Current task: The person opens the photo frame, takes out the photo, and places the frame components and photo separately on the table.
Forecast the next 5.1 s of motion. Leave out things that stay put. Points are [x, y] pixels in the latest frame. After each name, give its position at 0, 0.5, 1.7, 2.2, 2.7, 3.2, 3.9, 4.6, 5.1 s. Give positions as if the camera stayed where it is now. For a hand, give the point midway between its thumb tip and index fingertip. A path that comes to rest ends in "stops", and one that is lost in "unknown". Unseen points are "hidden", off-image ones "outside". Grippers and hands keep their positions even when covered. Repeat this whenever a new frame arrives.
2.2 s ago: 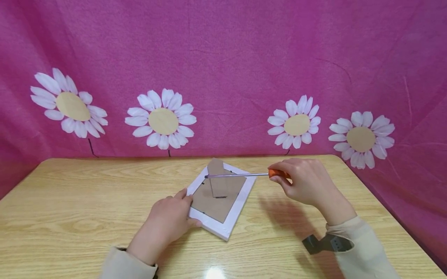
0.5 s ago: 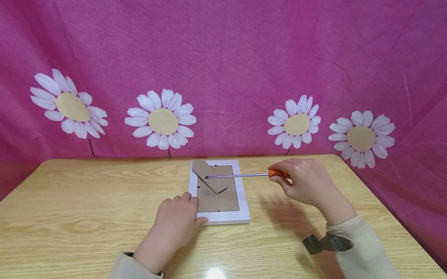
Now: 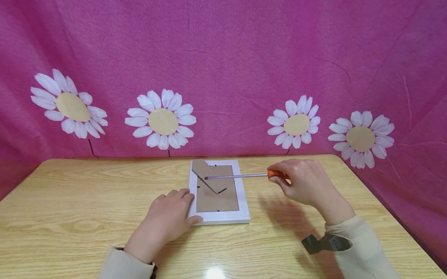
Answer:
white photo frame: [217, 191] [217, 191] [217, 191] [217, 191] [217, 191] [217, 191] [217, 191] [217, 191] [217, 204]
orange-handled screwdriver: [270, 174] [269, 175] [258, 185] [258, 185] [255, 177] [242, 165] [218, 168] [229, 162] [213, 148]
brown backing board with stand: [217, 188] [217, 189] [217, 189] [217, 189] [217, 189] [217, 189] [217, 189] [217, 188] [211, 204]
right hand: [271, 173] [270, 175] [259, 187] [259, 186] [258, 178] [252, 166] [233, 163] [242, 161] [205, 167]

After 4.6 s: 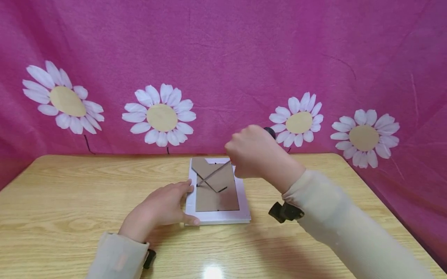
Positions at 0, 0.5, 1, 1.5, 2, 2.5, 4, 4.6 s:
white photo frame: [217, 190] [217, 203] [217, 196] [217, 189] [217, 190] [217, 190] stops
orange-handled screwdriver: [230, 160] [214, 146] [191, 161] [233, 163] [258, 168] [269, 166] stops
brown backing board with stand: [217, 188] [211, 203] [214, 195] [217, 187] [217, 187] [217, 187] stops
right hand: [244, 160] [205, 166] [191, 172] [245, 162] [260, 169] [268, 165] stops

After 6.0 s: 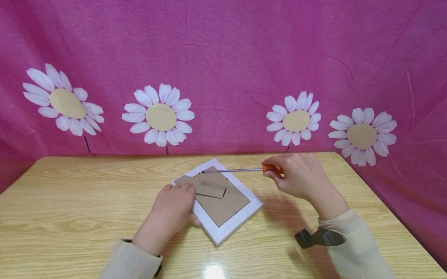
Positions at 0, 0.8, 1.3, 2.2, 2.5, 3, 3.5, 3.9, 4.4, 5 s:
white photo frame: [217, 198] [221, 192] [221, 193] [225, 192] [226, 190] [223, 187] [225, 187] [226, 187] [226, 187] [222, 186]
brown backing board with stand: [217, 195] [220, 189] [221, 190] [225, 189] [226, 188] [223, 185] [225, 185] [226, 186] [226, 186] [222, 185]
left hand: [201, 204] [197, 189] [196, 190] [202, 200] [205, 200] [205, 197] [206, 202] [201, 192] [202, 193] [199, 199]

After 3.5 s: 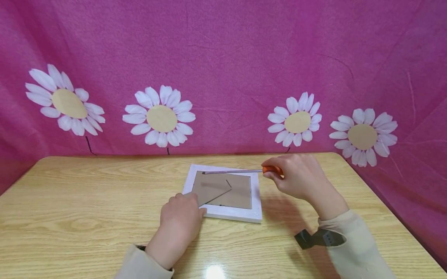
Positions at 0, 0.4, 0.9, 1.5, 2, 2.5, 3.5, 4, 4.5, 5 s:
orange-handled screwdriver: [265, 170] [264, 170] [263, 171] [264, 171] [267, 169] [283, 162] [319, 157] [324, 169] [327, 179] [328, 184]
left hand: [203, 206] [199, 196] [200, 196] [196, 203] [194, 205] [194, 204] [196, 199] [196, 199] [195, 201] [196, 204]
right hand: [264, 168] [263, 170] [262, 171] [262, 171] [266, 169] [281, 162] [315, 159] [321, 170] [323, 179] [324, 185]

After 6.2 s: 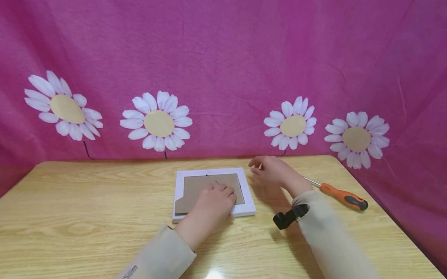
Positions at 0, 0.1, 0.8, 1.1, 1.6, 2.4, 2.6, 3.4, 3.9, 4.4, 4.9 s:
white photo frame: [212, 192] [212, 192] [212, 195] [210, 196] [209, 201] [210, 201] [210, 202] [210, 203] [212, 203] [215, 197] [216, 184]
brown backing board with stand: [211, 186] [210, 185] [212, 190] [210, 192] [210, 198] [209, 198] [210, 198] [210, 199] [212, 199] [211, 188] hidden
left hand: [234, 205] [235, 205] [234, 206] [225, 211] [199, 207] [186, 205] [192, 211] [195, 215] [188, 208] [191, 195] [191, 171]
right hand: [253, 167] [247, 167] [240, 175] [245, 180] [245, 198] [245, 208] [243, 203] [240, 212] [244, 211] [248, 190] [250, 163]

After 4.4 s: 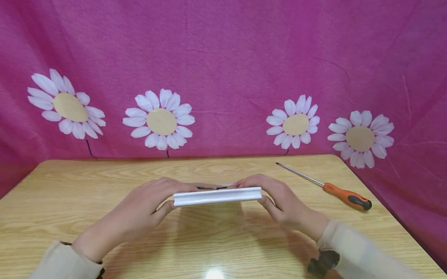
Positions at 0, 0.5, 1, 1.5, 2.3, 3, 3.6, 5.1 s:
white photo frame: [217, 195] [218, 182] [216, 176] [216, 175] [217, 171] [216, 196] [217, 199] [205, 195]
photo of a potted plant: hidden [217, 184] [216, 178] [215, 176] [217, 171] [216, 195] [217, 201] [214, 197]
left hand: [193, 193] [193, 169] [195, 161] [199, 169] [203, 162] [203, 185] [203, 190] [188, 184]
right hand: [250, 189] [252, 161] [251, 152] [240, 161] [237, 154] [236, 178] [237, 181] [229, 173]

